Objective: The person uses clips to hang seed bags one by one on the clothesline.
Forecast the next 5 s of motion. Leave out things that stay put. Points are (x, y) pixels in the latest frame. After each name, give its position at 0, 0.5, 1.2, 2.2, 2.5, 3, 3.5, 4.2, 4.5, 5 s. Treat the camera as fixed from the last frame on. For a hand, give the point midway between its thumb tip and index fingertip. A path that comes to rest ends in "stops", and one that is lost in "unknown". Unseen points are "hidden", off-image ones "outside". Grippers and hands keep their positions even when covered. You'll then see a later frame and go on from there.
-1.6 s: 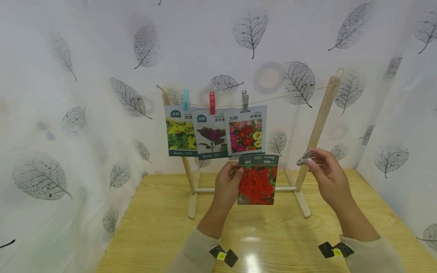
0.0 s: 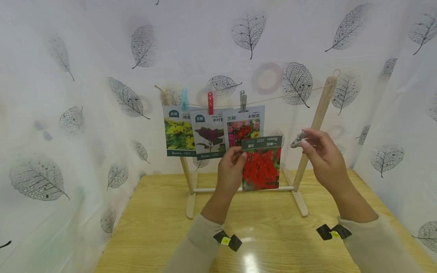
red flower seed packet with dark green band: (262, 164) (264, 159) (266, 153) (271, 144) (272, 141) (273, 138) (275, 136) (275, 133) stops
silver metal clip: (298, 140) (298, 135) (294, 125) (287, 107) (286, 104) (286, 97) (282, 91) (279, 95) (279, 97) (278, 100)
left hand: (245, 151) (247, 146) (251, 140) (256, 131) (256, 129) (257, 125) (258, 125) (259, 122) stops
right hand: (304, 138) (303, 132) (300, 122) (291, 104) (290, 99) (290, 91) (286, 84) (281, 85) (281, 87) (280, 89)

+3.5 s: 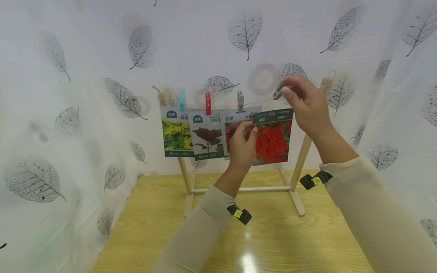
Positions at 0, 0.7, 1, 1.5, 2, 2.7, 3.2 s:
silver metal clip: (279, 92) (275, 96) (275, 98) stops
left hand: (255, 125) (256, 123) (256, 121) (257, 120) (257, 119) (256, 125) (253, 135)
right hand: (282, 85) (278, 86) (277, 87) (276, 90) stops

